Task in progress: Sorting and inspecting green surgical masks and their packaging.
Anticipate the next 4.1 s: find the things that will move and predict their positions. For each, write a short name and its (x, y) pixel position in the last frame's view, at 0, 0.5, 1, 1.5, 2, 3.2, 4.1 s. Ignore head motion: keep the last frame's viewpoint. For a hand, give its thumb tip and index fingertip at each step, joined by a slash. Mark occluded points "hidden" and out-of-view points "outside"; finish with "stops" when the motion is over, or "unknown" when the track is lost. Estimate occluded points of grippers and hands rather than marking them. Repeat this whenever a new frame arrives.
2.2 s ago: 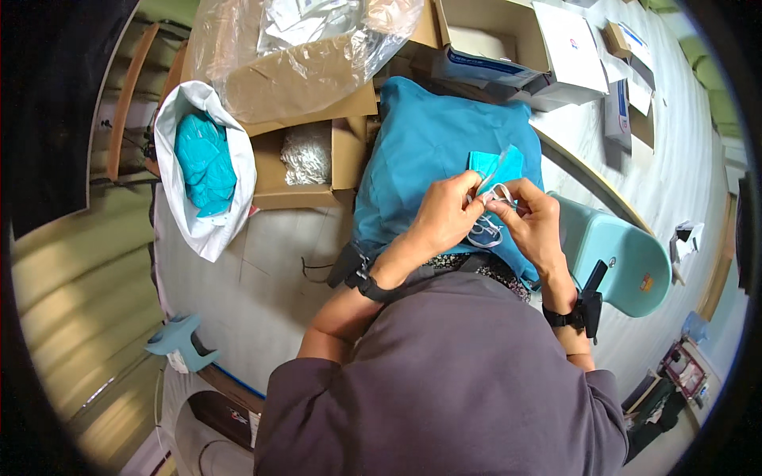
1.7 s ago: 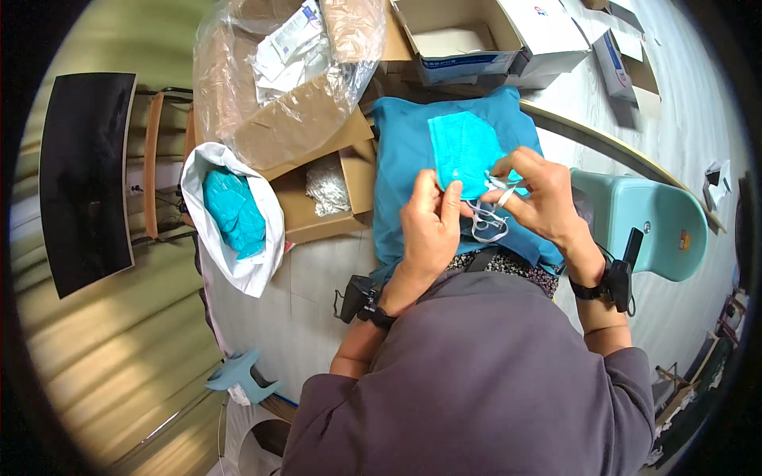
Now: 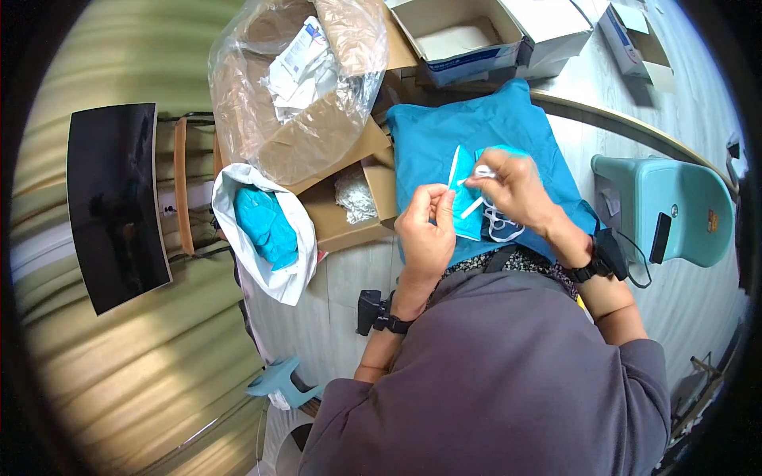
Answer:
teal folded face mask: (466, 196) (446, 170) (459, 197) (426, 266) (467, 224) (487, 240) (474, 244)
teal folded face mask: (506, 154) (506, 154) (506, 154) (507, 168) (505, 167) (468, 146) (473, 163)
bunch of white ear loops: (486, 176) (480, 191) (526, 153) (517, 197) (523, 184) (504, 171) (542, 141)
left hand: (450, 192)/(446, 192) (433, 183)/(428, 183) (438, 205)/(427, 200) (422, 207)/(429, 205) (492, 182)/(490, 183) (484, 168)/(479, 169) (462, 171)/(456, 177)
right hand: (469, 183)/(481, 179) (462, 221)/(467, 192) (513, 149)/(517, 155) (529, 195)/(525, 189) (524, 189)/(519, 183) (499, 176)/(500, 164) (529, 134)/(533, 146)

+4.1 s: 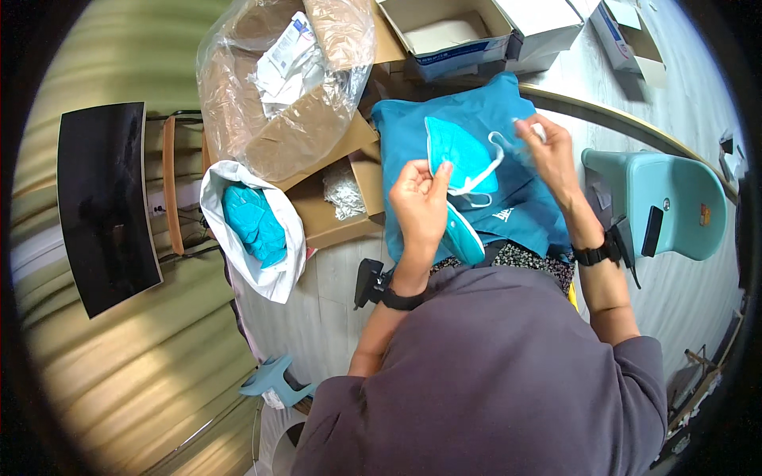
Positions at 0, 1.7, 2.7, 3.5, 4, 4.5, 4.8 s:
teal folded face mask: (462, 238) (435, 264) (429, 262) (428, 262) (400, 266) (420, 221) (427, 213)
teal folded face mask: (460, 156) (454, 209) (421, 179) (396, 182) (409, 203) stops
bunch of white ear loops: (530, 133) (461, 172) (457, 172) (449, 170) (450, 158) (458, 165) (456, 164)
left hand: (448, 164)/(443, 170) (447, 205)/(440, 177) (416, 188)/(419, 202) (410, 192)/(414, 199) (408, 203)/(411, 212) (369, 190)/(391, 188) (416, 209)/(395, 199)
right hand: (516, 126)/(521, 139) (459, 187)/(457, 170) (445, 196)/(448, 174) (429, 214)/(432, 200) (452, 179)/(458, 173) (444, 194)/(450, 190) (445, 196)/(448, 189)

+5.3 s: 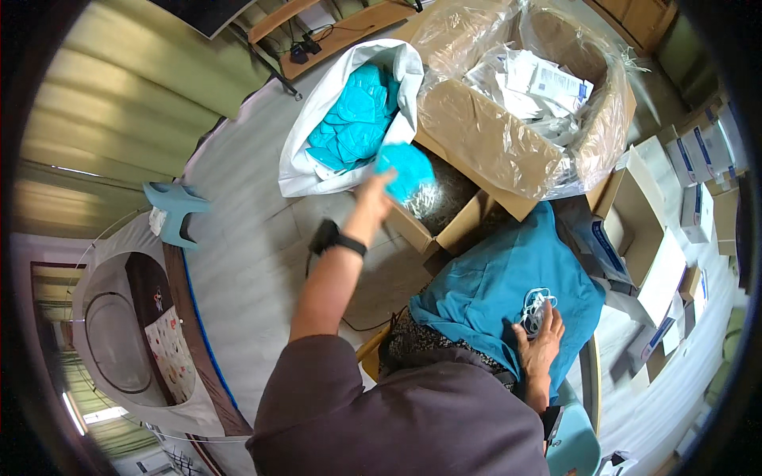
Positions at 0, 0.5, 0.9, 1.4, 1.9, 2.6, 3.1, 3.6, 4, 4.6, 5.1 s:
bunch of white ear loops: (537, 309) (513, 299) (462, 263) hidden hidden hidden hidden hidden hidden hidden hidden
empty white and blue carton: (629, 232) (629, 232) (629, 232) (638, 236) (653, 252) (710, 370) (696, 381) (650, 345) stops
white carton of mask packets: hidden hidden hidden hidden hidden (601, 211) (601, 211) (601, 211) (601, 211) (598, 215) (649, 179)
left hand: (394, 164)/(390, 157) (491, 232)/(514, 255) (460, 249)/(467, 256) (445, 205)/(438, 194) (497, 301)/(516, 271) (498, 297)/(517, 270) (498, 297)/(517, 270) (527, 274)/(536, 258) (596, 197)/(596, 175) (586, 213)/(577, 199) (631, 189)/(625, 175)
right hand: (520, 325)/(548, 303) (502, 305)/(508, 296) (453, 310)/(457, 279) (607, 271)/(626, 253) (628, 273)/(629, 270) (683, 403)/(690, 398) (674, 399)/(688, 398) (599, 300)/(601, 300) (586, 255)/(593, 255) (597, 242)/(600, 244) (652, 225)/(671, 221)

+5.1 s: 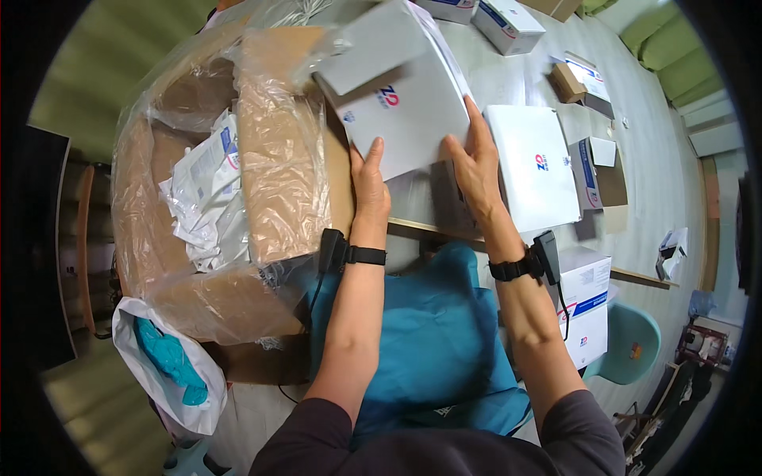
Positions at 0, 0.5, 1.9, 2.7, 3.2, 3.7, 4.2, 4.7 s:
white carton of mask packets: (395, 93) (565, 88) (551, 183) (494, 149) (504, 141) (507, 137) (500, 148) (532, 150)
closed white and blue carton: (532, 167) (532, 167) (454, 151) hidden hidden hidden hidden (500, 315)
left hand: (382, 140)/(368, 127) (522, 103)/(483, 53) (421, 153)/(412, 152) (414, 251)/(422, 244) (496, 233)/(438, 169) (507, 233)/(461, 171) (504, 190)/(458, 140) (474, 196)/(465, 158)
right hand: (449, 139)/(469, 100) (643, 153)/(654, 128) (553, 236)/(540, 231) (591, 132)/(581, 96) (544, 42)/(531, 39) (489, 32)/(509, 37) (435, 103)/(460, 62) (580, 28)/outside

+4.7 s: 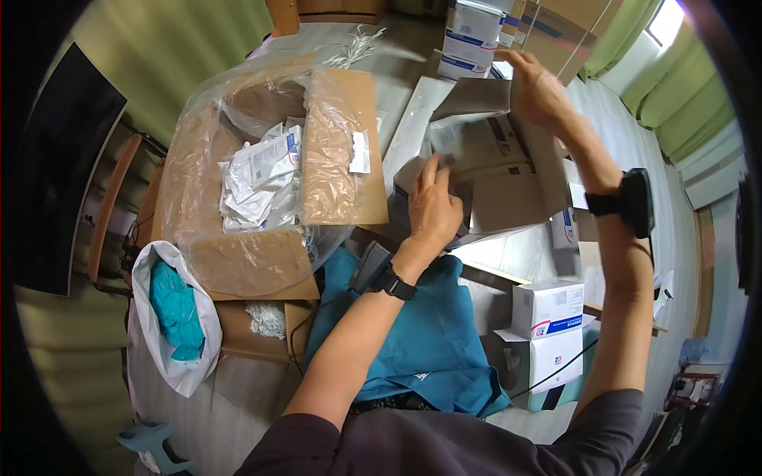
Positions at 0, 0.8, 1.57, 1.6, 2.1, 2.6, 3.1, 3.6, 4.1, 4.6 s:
white carton of mask packets: (488, 167) (474, 168) (452, 160) (458, 162) (478, 167) (468, 162) stops
stack of white mask packets: hidden (453, 153) (453, 153) (453, 153) (453, 153) (453, 153) (453, 153) (448, 133) (508, 80) (444, 265)
left hand: (450, 197)/(446, 174) (449, 194)/(439, 163) (444, 148)/(430, 122) (440, 146)/(420, 120) (417, 145)/(404, 134) (412, 134)/(408, 144) (435, 137)/(414, 121) (473, 186)/(462, 158) (463, 179)/(414, 128) (434, 284)/(424, 252)
right hand: (520, 87)/(500, 54) (515, 159)/(516, 160) (494, 153)/(521, 137) (498, 164)/(524, 151) (565, 183)/(574, 173) (526, 171)/(526, 181) (489, 142)/(494, 136) (457, 119)/(459, 120) (547, 88)/(539, 77) (465, 251)/(461, 224)

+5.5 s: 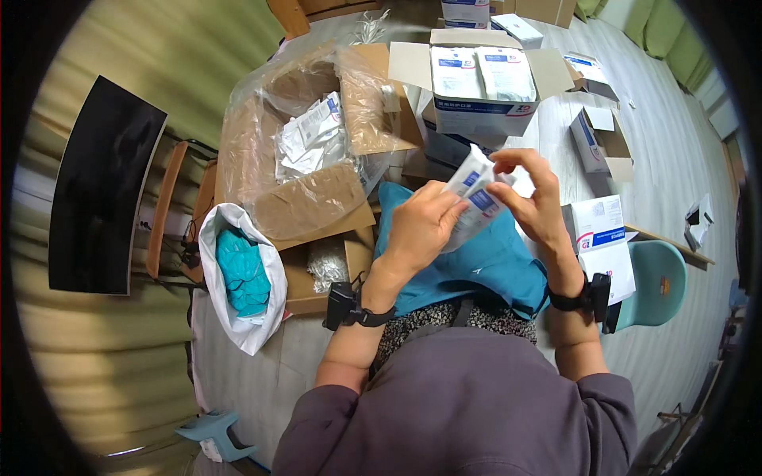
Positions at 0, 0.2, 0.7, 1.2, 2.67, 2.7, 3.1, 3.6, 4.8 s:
stack of white mask packets: (474, 199) (478, 205) (479, 202) (462, 235) (465, 254) (467, 254) (465, 270) (460, 288) (418, 208)
left hand: (466, 207)/(458, 202) (472, 216)/(469, 208) (492, 215)/(481, 219) (464, 227)/(450, 224) (452, 249)/(450, 247) (449, 247)/(447, 247) (459, 247)/(449, 244) (456, 265)/(449, 263) (375, 210)/(387, 212)
right hand: (493, 183)/(504, 161) (481, 199)/(495, 196) (491, 155)/(494, 164) (470, 193)/(472, 174) (466, 179)/(461, 184) (472, 175)/(464, 177) (469, 243)/(471, 240) (461, 260)/(471, 256) (511, 215)/(467, 205)

